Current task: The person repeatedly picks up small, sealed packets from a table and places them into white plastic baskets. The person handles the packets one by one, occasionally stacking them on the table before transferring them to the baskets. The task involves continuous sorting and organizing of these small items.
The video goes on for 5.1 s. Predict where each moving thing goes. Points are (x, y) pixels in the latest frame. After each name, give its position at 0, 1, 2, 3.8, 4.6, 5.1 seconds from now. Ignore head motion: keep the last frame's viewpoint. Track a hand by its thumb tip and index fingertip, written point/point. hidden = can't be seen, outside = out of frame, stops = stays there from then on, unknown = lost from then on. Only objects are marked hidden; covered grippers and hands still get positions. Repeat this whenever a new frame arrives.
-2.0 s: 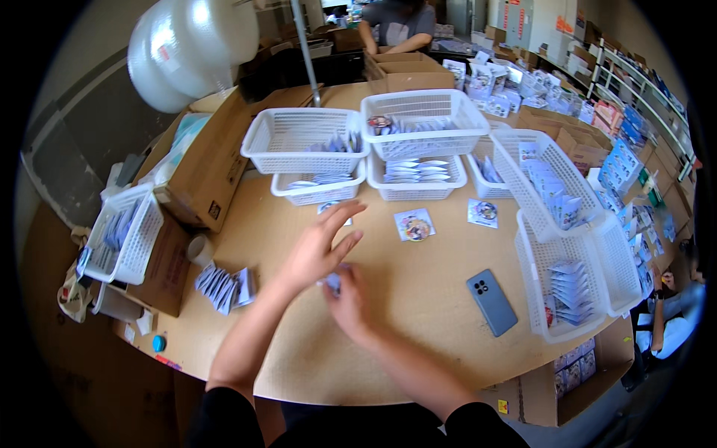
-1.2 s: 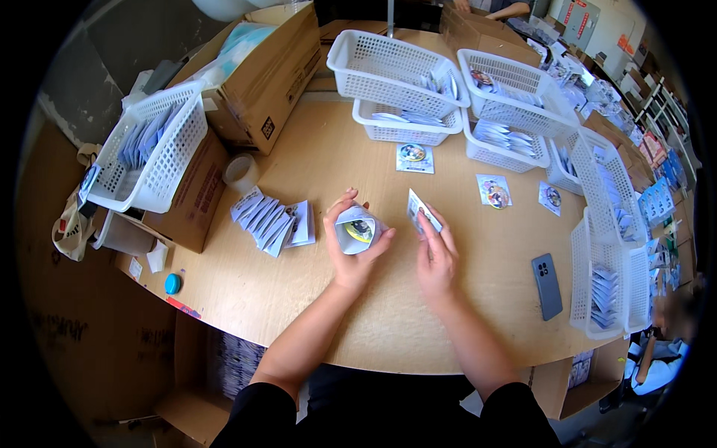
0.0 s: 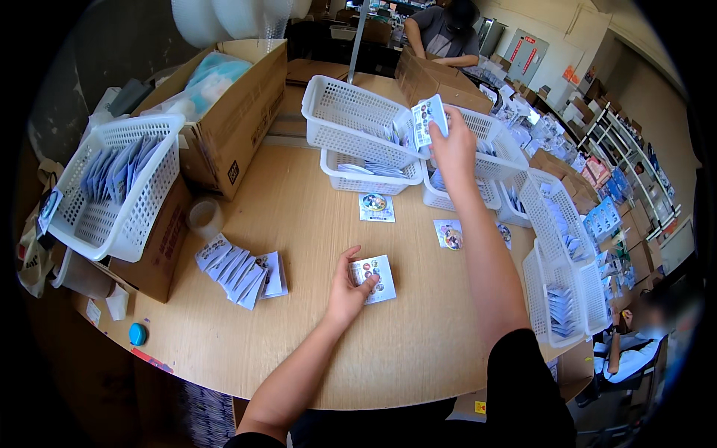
lavender badge packet: (428, 121) (397, 125) (415, 140) (415, 140) hidden hidden
lavender badge packet: (373, 279) (352, 265) (344, 280) (561, 245) hidden hidden
left hand: (377, 277)/(360, 246) (336, 250)/(343, 238) (326, 247)/(347, 243) (354, 266)/(369, 261) (272, 281)/(249, 243) (240, 296)/(242, 257)
right hand: (431, 128)/(440, 115) (403, 133)/(409, 132) (349, 295)/(335, 253) (558, 245)/(567, 244) (563, 247)/(574, 227) (455, 314)/(461, 288)

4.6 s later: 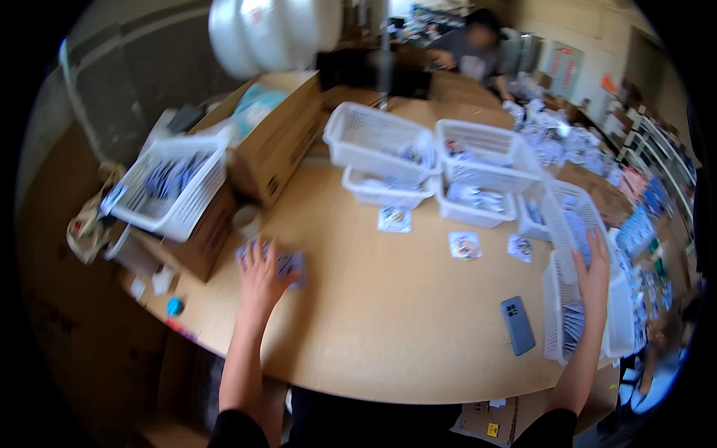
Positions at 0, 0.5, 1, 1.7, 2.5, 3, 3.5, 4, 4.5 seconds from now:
stack of lavender packets: (264, 262) (266, 263) (257, 255) (254, 263) (370, 308) (395, 294) (385, 306) (387, 299) (380, 312)
lavender packet with blue badge: hidden hidden hidden hidden hidden hidden hidden (399, 301) (402, 317)
left hand: (298, 275)/(280, 241) (269, 286)/(274, 253) (261, 273)/(263, 252) (242, 281)/(237, 261) (369, 316)/(363, 292) (394, 320)/(393, 272) (390, 336)/(395, 281) (393, 328)/(395, 281) (398, 343)/(390, 297)
right hand: (579, 256)/(591, 234) (453, 315)/(462, 291) (399, 338)/(401, 315) (381, 338)/(382, 306) (357, 330)/(376, 283) (373, 322)/(414, 268) (368, 331)/(391, 283) (383, 330)/(396, 282) (393, 343)/(404, 293)

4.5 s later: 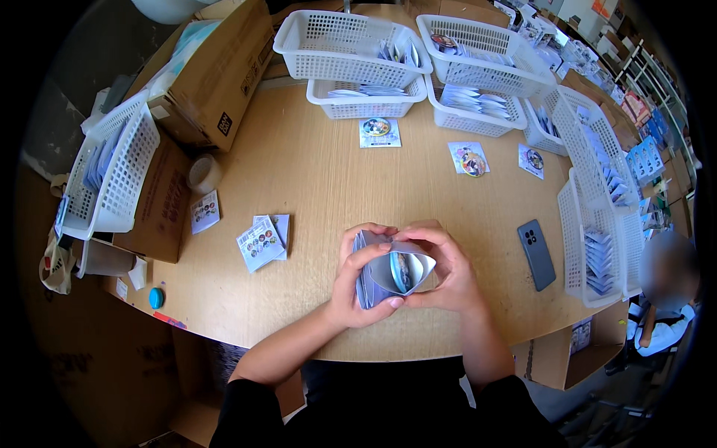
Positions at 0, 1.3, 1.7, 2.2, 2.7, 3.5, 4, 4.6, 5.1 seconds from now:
stack of lavender packets: (375, 272) (349, 230) (351, 226) (355, 224) (361, 229) (346, 219) (336, 223) (336, 231) (338, 225)
lavender packet with blue badge: (406, 270) (407, 240) (415, 230) (389, 79) (386, 83) (381, 89) stops
lavender packet with pale badge: hidden hidden hidden hidden hidden hidden (355, 225) (373, 224) (444, 145)
left hand: (403, 299)/(386, 244) (369, 227)/(337, 194) (374, 226)/(339, 192) (378, 226)/(346, 193) (389, 233)/(354, 195) (383, 230)/(326, 184) (365, 263)/(313, 188) (374, 262)/(324, 192) (356, 238)/(309, 184)
right hand: (397, 300)/(403, 235) (391, 259)/(410, 210) (422, 234)/(430, 217) (408, 75)/(408, 74) (402, 87)/(401, 88) (368, 110)/(363, 103) (359, 261)/(333, 183) (389, 244)/(362, 190) (445, 182)/(472, 104)

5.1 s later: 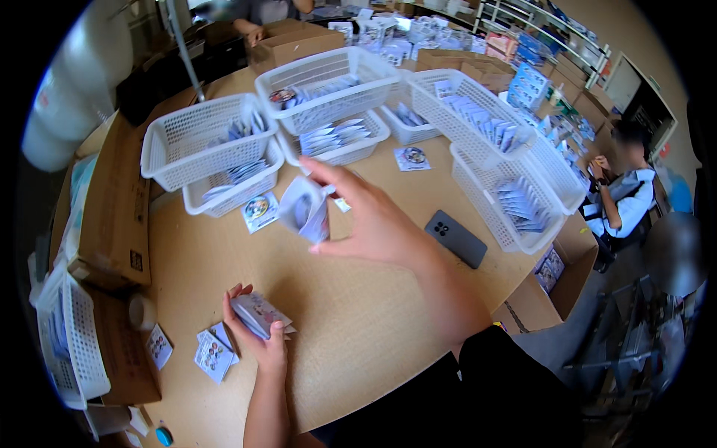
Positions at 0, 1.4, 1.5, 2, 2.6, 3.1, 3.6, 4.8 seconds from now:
stack of lavender packets: (261, 316) (266, 310) (263, 312) (289, 297) (279, 305) (291, 318) (280, 315) (273, 310)
lavender packet with pale badge: (305, 209) (524, 136) (515, 132) (523, 133) (523, 133) hidden hidden hidden
lavender packet with dark badge: hidden hidden hidden hidden hidden (305, 307) (307, 303) (311, 288)
left hand: (279, 322)/(223, 292) (271, 306)/(242, 281) (269, 307)/(240, 283) (304, 309)/(279, 285) (311, 318)/(256, 277) (334, 339)/(269, 281) (322, 336)/(273, 284) (311, 327)/(263, 279)
right hand: (321, 242)/(307, 164) (496, 129)/(510, 130) (491, 127)/(504, 127) (522, 111)/(526, 113) (301, 326)/(280, 274) (312, 343)/(281, 284) (312, 332)/(288, 285) (313, 312)/(294, 270)

